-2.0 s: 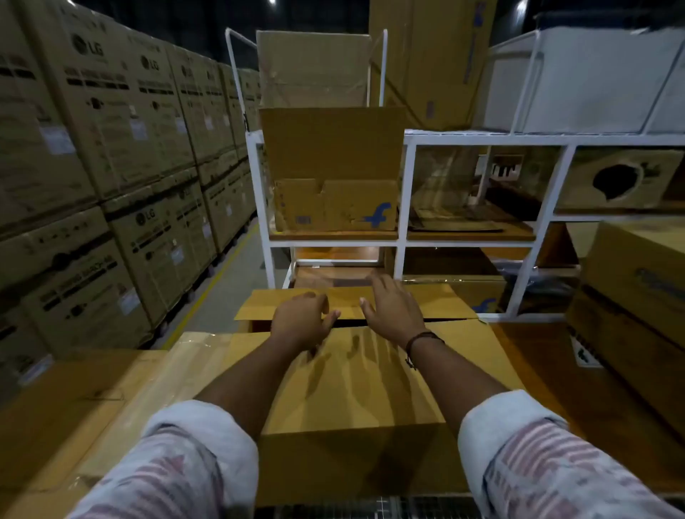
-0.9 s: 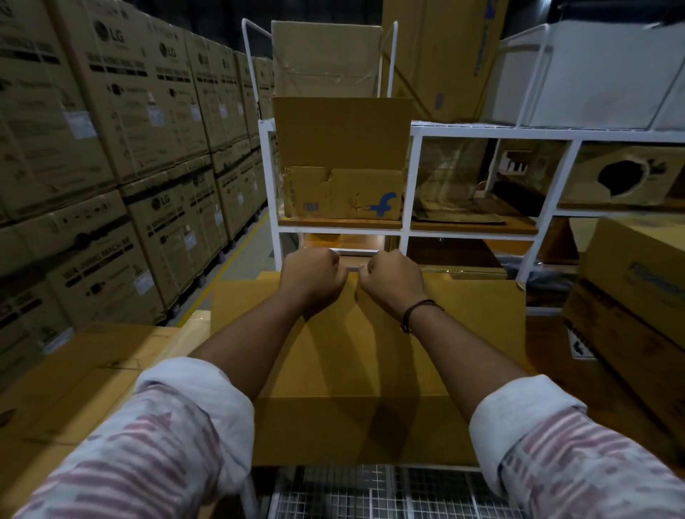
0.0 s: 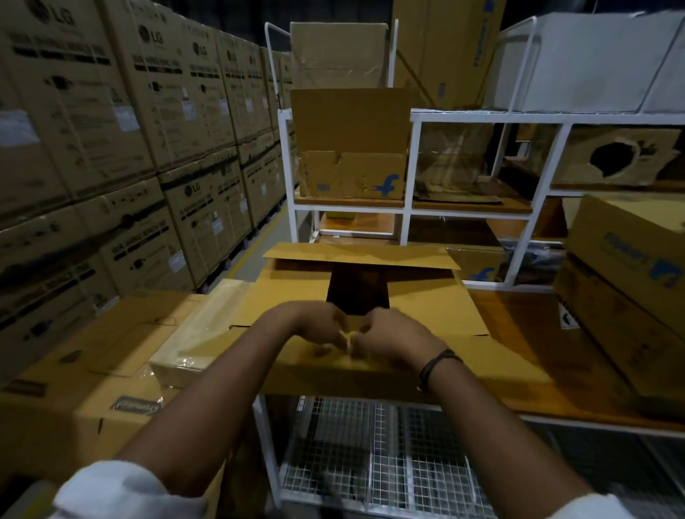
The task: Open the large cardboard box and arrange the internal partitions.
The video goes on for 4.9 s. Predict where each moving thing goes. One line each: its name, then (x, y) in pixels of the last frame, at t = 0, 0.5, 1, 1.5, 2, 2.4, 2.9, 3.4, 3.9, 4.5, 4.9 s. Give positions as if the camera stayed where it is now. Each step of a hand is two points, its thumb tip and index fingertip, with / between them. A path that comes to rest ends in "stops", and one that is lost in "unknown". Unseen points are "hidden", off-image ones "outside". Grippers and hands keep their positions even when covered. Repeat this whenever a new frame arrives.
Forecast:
large plain cardboard box: (359, 319) (360, 329) (361, 330) (357, 314) (348, 295) (348, 274) (357, 273) (355, 279) (354, 289) (351, 277) (356, 274)
left hand: (351, 340)/(348, 331) (356, 381)/(344, 341) (352, 327)/(339, 299) (339, 276)/(333, 257) (325, 234)/(331, 224) (332, 221)/(336, 203) (346, 226)/(349, 206) (355, 240)/(355, 223) (367, 278)/(370, 266) (394, 249)/(397, 256) (451, 251)/(449, 253)
right hand: (350, 334)/(364, 341) (356, 379)/(367, 340) (354, 324)/(363, 296) (360, 271)/(365, 254) (368, 239)/(364, 231) (363, 220)/(368, 195) (365, 228)/(372, 206) (363, 236)/(372, 222) (369, 288)/(383, 275) (397, 249)/(399, 245) (450, 226)/(452, 216)

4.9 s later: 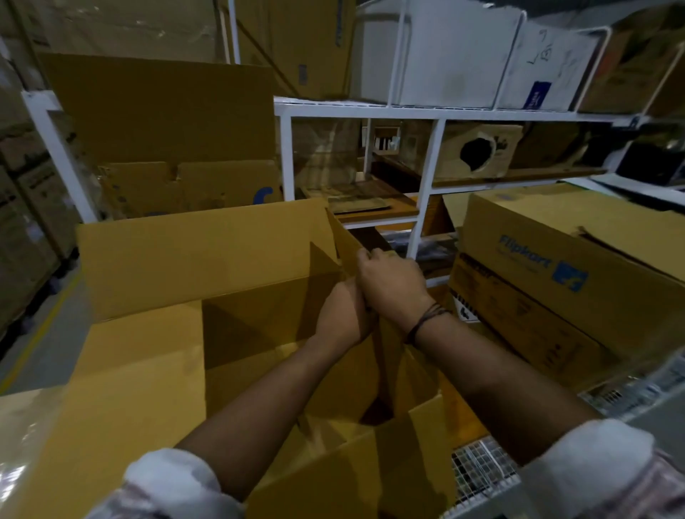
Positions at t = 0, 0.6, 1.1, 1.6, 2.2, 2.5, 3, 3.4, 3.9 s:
large plain cardboard box: (252, 369) (270, 391) (269, 402) (279, 401) (248, 426) (217, 449) (198, 445) (201, 454) (397, 288)
left hand: (377, 300)/(375, 304) (424, 353)/(422, 337) (404, 358)/(395, 333) (264, 412)/(248, 395) (151, 388)/(148, 342) (16, 409)/(18, 348) outside (13, 511)/(23, 461) (219, 394)/(214, 360)
right hand: (373, 270)/(370, 252) (416, 316)/(427, 289) (400, 342)/(395, 326) (251, 371)/(245, 364) (123, 324)/(122, 322) (14, 351)/(15, 338) outside (29, 475)/(18, 459) (222, 385)/(213, 357)

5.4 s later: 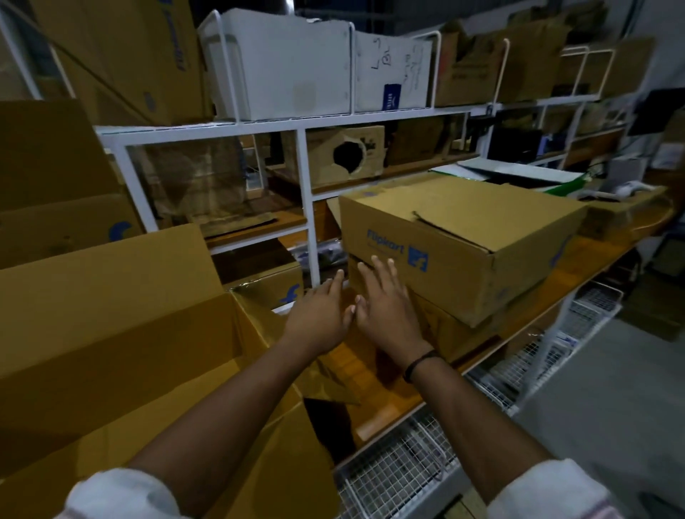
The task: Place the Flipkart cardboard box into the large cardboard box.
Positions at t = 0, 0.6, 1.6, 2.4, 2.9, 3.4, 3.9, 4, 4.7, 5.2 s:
Flipkart cardboard box: (460, 235) (460, 235) (434, 228) (445, 226) (410, 217) (307, 232) (134, 293) (108, 311) outside (30, 449)
left hand: (357, 303)/(342, 266) (393, 267)/(376, 229) (385, 242)/(369, 208) (386, 240)/(359, 197) (345, 238)/(309, 191) (234, 268)/(173, 215) (25, 361)/outside outside outside outside
right hand: (362, 294)/(365, 262) (439, 260)/(464, 227) (521, 276)/(515, 247) (482, 269)/(524, 241) (456, 259)/(494, 228) (366, 273)/(397, 235) (237, 333)/(272, 281) (212, 350)/(246, 294) (147, 437)/(176, 368) (163, 451)/(185, 384)

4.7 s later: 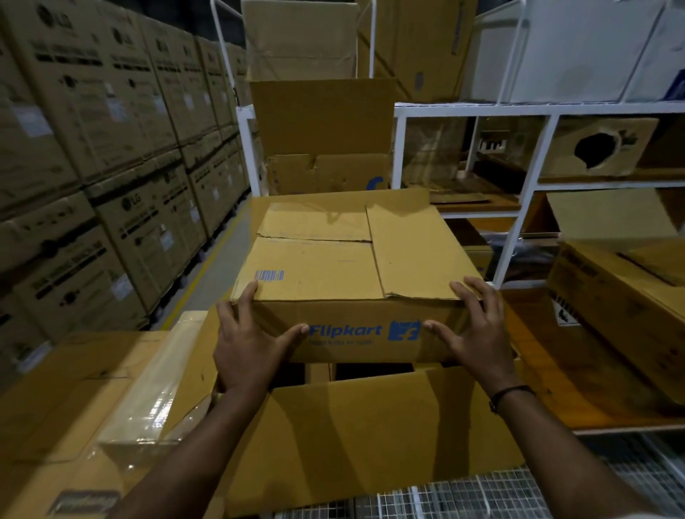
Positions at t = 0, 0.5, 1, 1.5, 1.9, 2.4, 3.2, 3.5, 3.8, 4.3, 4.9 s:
Flipkart cardboard box: (353, 278) (355, 304) (362, 327) (362, 327) (361, 329) (359, 324) (368, 332) (367, 331) (366, 329) stops
left hand: (310, 328)/(255, 285) (316, 359)/(259, 321) (337, 366)/(315, 365) (369, 362)/(358, 362) (362, 364)/(359, 365) (364, 369)/(358, 363) (441, 354)/(432, 352) (445, 355)/(432, 348) (442, 356)/(424, 345) (407, 352)/(388, 339) (359, 346)/(340, 329)
right hand: (429, 325)/(452, 287) (428, 340)/(442, 303) (417, 351)/(428, 338) (381, 358)/(380, 354) (369, 363)/(375, 365) (393, 319)/(391, 319) (479, 320)/(486, 308) (480, 317)/(489, 302) (472, 317)/(480, 302) (425, 319)/(423, 303) (358, 341)/(363, 321)

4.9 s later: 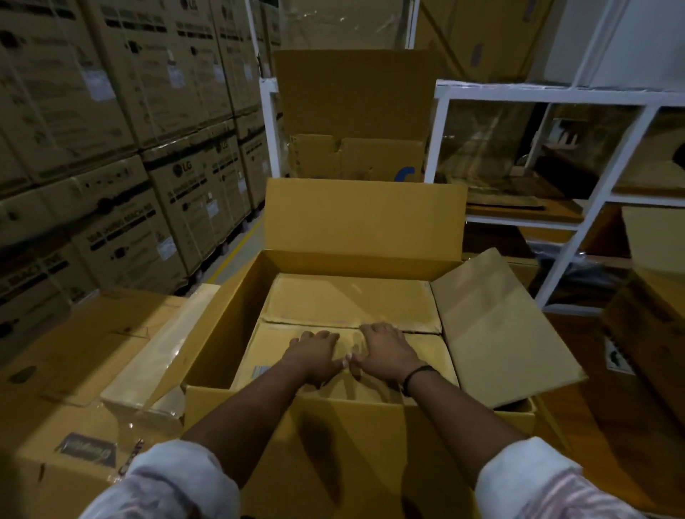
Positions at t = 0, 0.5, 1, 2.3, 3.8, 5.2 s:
Flipkart cardboard box: (359, 332) (350, 333) (346, 337) (347, 353) (347, 341) (356, 326)
left hand: (348, 357)/(334, 332) (333, 344)/(327, 320) (322, 315)/(326, 305) (322, 385)/(322, 390) (336, 310)/(335, 294) (327, 265)/(329, 241)
right hand: (348, 352)/(360, 328) (334, 338)/(349, 324) (337, 309)/(349, 314) (341, 389)/(351, 413) (359, 315)/(364, 304) (387, 242)/(381, 223)

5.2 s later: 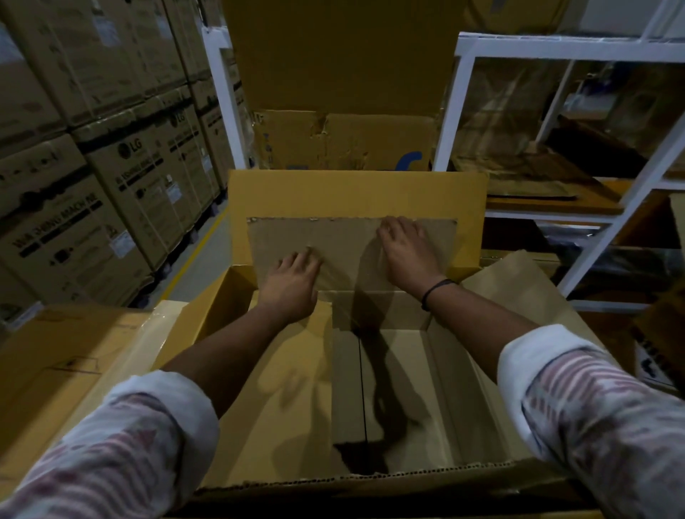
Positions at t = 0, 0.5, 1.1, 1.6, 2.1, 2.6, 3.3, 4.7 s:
Flipkart cardboard box: (359, 364) (359, 377) (347, 403) (336, 392) (314, 388) (325, 383) (344, 368) (342, 377)
left hand: (317, 288)/(318, 256) (334, 324)/(339, 289) (334, 395)/(326, 380) (308, 344)/(287, 335) (200, 326)/(186, 320) (255, 310)/(241, 299) (274, 259)/(250, 262) (261, 245)/(252, 253)
right hand: (392, 255)/(384, 230) (378, 277)/(376, 245) (326, 345)/(336, 360) (299, 319)/(304, 311) (202, 362)/(213, 313) (319, 291)/(345, 263) (421, 260)/(448, 251) (436, 257)/(465, 244)

